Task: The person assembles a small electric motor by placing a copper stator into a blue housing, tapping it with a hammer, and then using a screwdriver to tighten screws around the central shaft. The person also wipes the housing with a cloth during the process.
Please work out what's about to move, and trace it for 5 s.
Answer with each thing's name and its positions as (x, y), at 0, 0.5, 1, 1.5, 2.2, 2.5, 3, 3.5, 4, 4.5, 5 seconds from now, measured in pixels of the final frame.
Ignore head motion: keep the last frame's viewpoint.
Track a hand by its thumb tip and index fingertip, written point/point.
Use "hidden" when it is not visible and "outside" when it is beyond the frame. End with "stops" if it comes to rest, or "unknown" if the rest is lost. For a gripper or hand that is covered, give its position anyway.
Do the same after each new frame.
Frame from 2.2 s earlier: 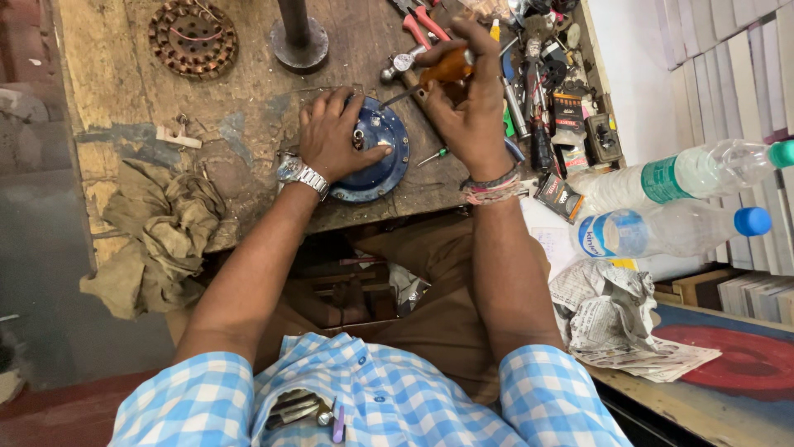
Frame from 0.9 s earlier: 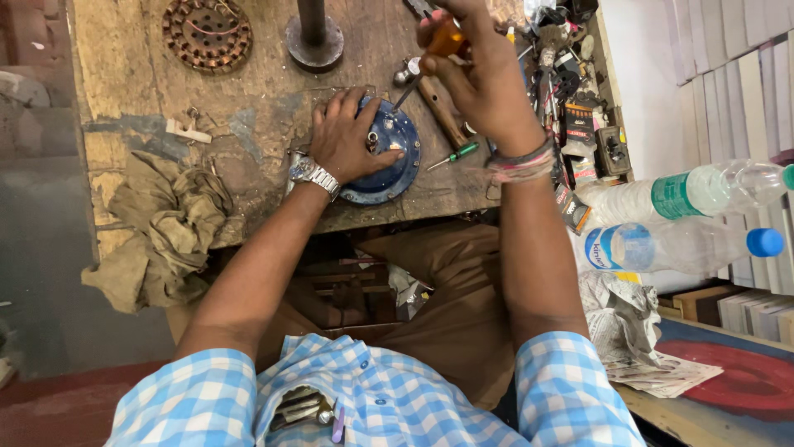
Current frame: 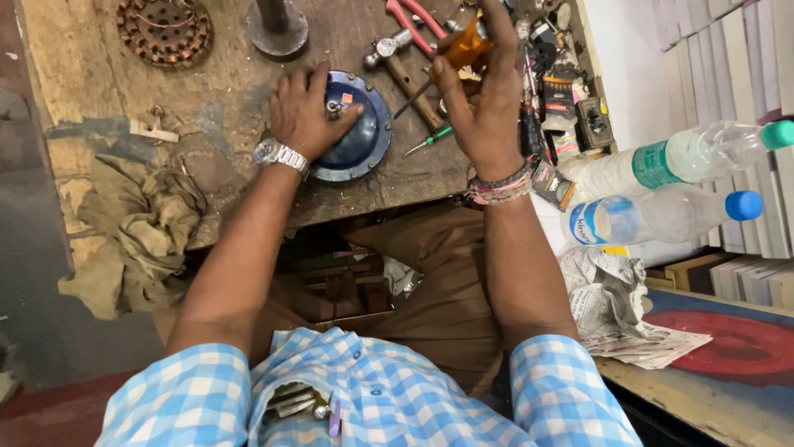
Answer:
orange-handled screwdriver: (449, 65) (440, 67) (436, 70) (431, 70) (414, 68) (417, 71) (428, 71) (459, 66) (442, 82) (426, 90) (408, 101)
left hand: (358, 112)/(323, 63) (362, 111)/(326, 64) (364, 112)/(327, 67) (364, 111)/(329, 68) (366, 113)/(332, 69) (366, 113)/(333, 71) (362, 111)/(329, 69) (354, 106)/(305, 52) (346, 91)/(309, 58) (349, 96)/(325, 69) (350, 96)/(323, 69)
right hand: (447, 60)/(495, 5) (432, 65)/(476, 12) (424, 68)/(469, 17) (409, 65)/(438, 1) (406, 74)/(410, 13) (413, 77)/(418, 17) (421, 69)/(445, 10) (450, 59)/(498, 11) (431, 78)/(469, 31) (415, 92)/(446, 36) (392, 115)/(401, 60)

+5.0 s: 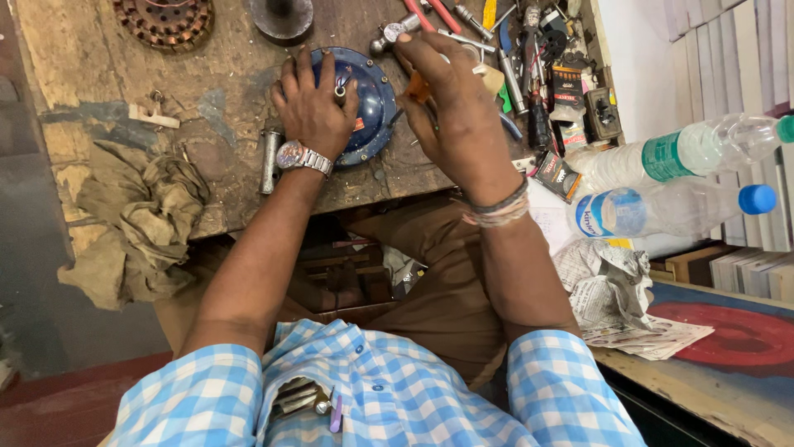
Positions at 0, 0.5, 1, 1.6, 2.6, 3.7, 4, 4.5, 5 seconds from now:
orange-handled screwdriver: (418, 89) (424, 81) (423, 75) (412, 84) (441, 76) (409, 122) (391, 137) stops
small green screwdriver: (414, 142) (414, 142) (414, 142) (414, 142) (414, 142) (414, 142) (414, 142) (418, 138) (419, 113)
left hand: (353, 83)/(325, 54) (353, 84)/(327, 54) (354, 82)/(327, 53) (356, 84)/(329, 55) (358, 87)/(327, 51) (466, 403)/(496, 368) outside outside (337, 153)/(328, 150)
right hand: (401, 103)/(413, 46) (403, 91)/(421, 32) (414, 83)/(433, 20) (420, 93)/(421, 35) (439, 57)/outside (427, 156)/(417, 140) (438, 134)/(425, 122) (443, 118)/(445, 108) (450, 109)/(455, 98)

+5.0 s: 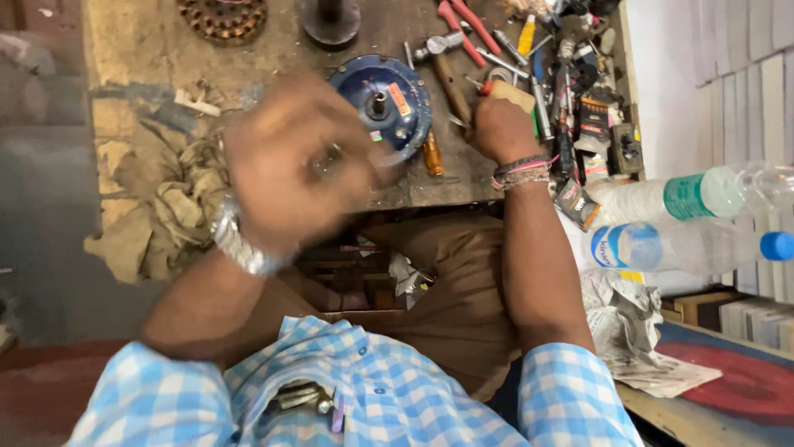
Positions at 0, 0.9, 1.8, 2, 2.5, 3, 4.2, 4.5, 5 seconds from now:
small green screwdriver: (462, 124) (411, 99) (409, 102) (406, 98) (403, 104) (402, 109) (392, 112) (396, 104) (394, 100)
left hand: (374, 154)/(366, 150) (395, 148)/(355, 78) (396, 149)/(356, 79) (395, 149)/(355, 79) (393, 149)/(355, 78) (382, 157)/(342, 103) (384, 153)/(352, 81) (383, 152)/(351, 82) (393, 145)/(351, 79)
right hand: (474, 129)/(480, 118) (413, 104)/(403, 94) (411, 112)/(399, 100) (412, 106)/(400, 96) (410, 117)/(396, 106) (410, 118)/(397, 105) stops

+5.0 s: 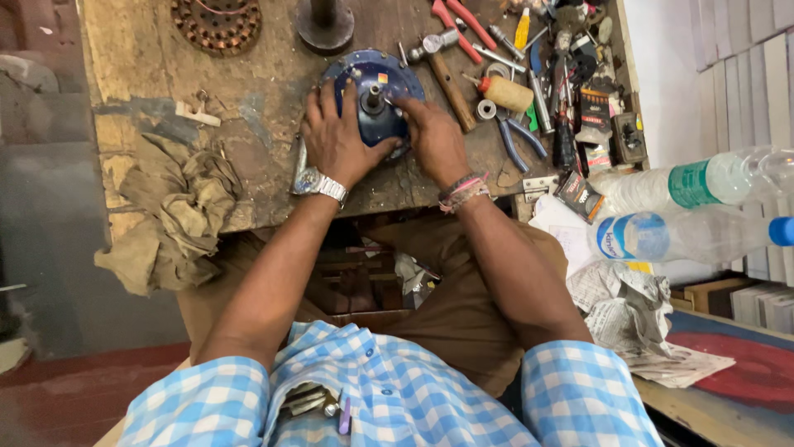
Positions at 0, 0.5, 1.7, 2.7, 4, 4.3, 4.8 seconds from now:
small green screwdriver: (392, 103) (388, 105) (389, 103) (389, 114) (382, 121) (392, 110) (388, 125)
left hand: (394, 146)/(349, 82) (394, 144)/(350, 81) (382, 156)/(341, 106) (378, 148)/(324, 95) (382, 153)/(335, 97) (381, 153)/(334, 99) (364, 135)/(346, 116)
right hand: (409, 124)/(393, 106) (404, 125)/(392, 109) (404, 122)/(390, 104) (407, 129)/(394, 110) (397, 132)/(391, 118) (402, 129)/(395, 114) (400, 123)/(397, 124)

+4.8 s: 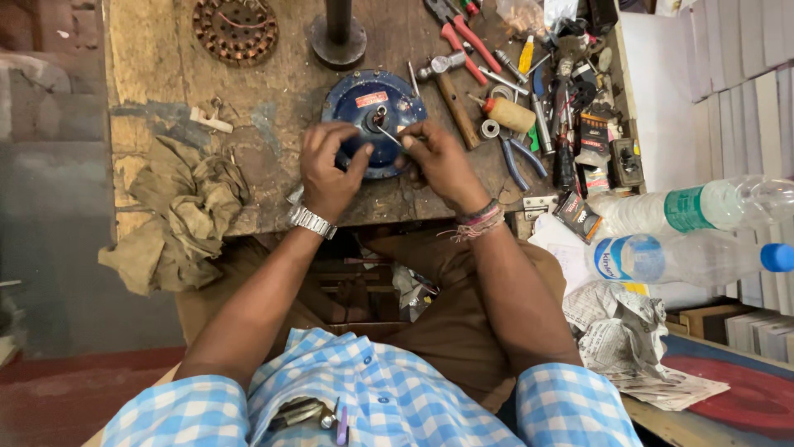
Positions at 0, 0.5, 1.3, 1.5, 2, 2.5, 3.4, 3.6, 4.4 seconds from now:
small green screwdriver: (393, 139) (380, 143) (444, 124) (464, 123) hidden hidden (437, 153) stops
wooden-handled hammer: (454, 104) (454, 104) (454, 104) (454, 104) (454, 104) (454, 104) (454, 104) (448, 93) (453, 72)
olive-brown cloth: (176, 214) (176, 214) (176, 214) (176, 214) (185, 207) (153, 166) (176, 187) (176, 193) (190, 195)
left hand: (370, 148)/(353, 129) (365, 135)/(366, 130) (297, 100)/(301, 112) (163, 5)/outside (177, 198)/(159, 184) (164, 169)/(139, 150) (155, 198)/(145, 190) (158, 195)/(148, 189) (388, 163)/(342, 88)
right hand: (405, 138)/(402, 139) (385, 148)/(385, 148) (450, 132)/(457, 128) (464, 131)/(474, 123) (450, 149)/(450, 146) (410, 135)/(413, 128) (464, 124)/(464, 112) (445, 116)/(445, 104) (445, 99)/(470, 65)

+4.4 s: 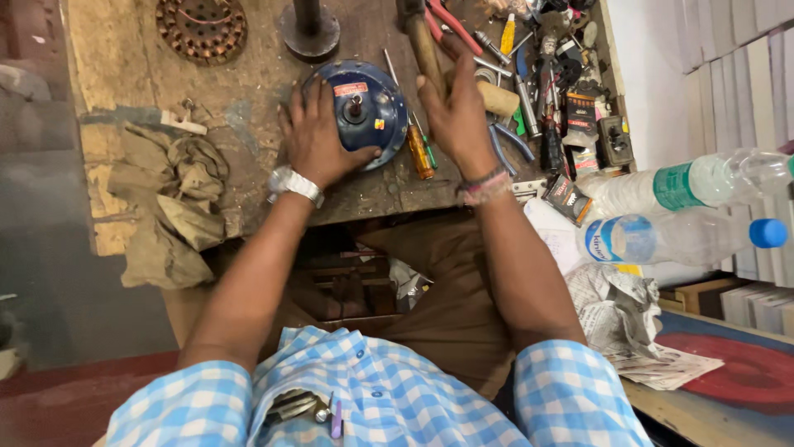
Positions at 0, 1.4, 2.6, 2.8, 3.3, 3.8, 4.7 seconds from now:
orange-handled screwdriver: (411, 128) (411, 128) (411, 128) (411, 128) (411, 128) (411, 128) (477, 69)
wooden-handled hammer: (427, 60) (398, 106) (459, 80) (399, 92) (408, 91) (432, 85) (433, 102)
left hand: (374, 155)/(322, 81) (384, 149)/(325, 79) (379, 150)/(326, 78) (377, 146)/(322, 72) (374, 147)/(323, 75) (366, 153)/(331, 70) (367, 147)/(340, 74)
right hand: (428, 85)/(451, 48) (403, 131)/(417, 101) (439, 114)/(475, 80) (402, 126)/(415, 90) (410, 117)/(426, 83) (442, 101)/(433, 60) (477, 54)/(504, 29)

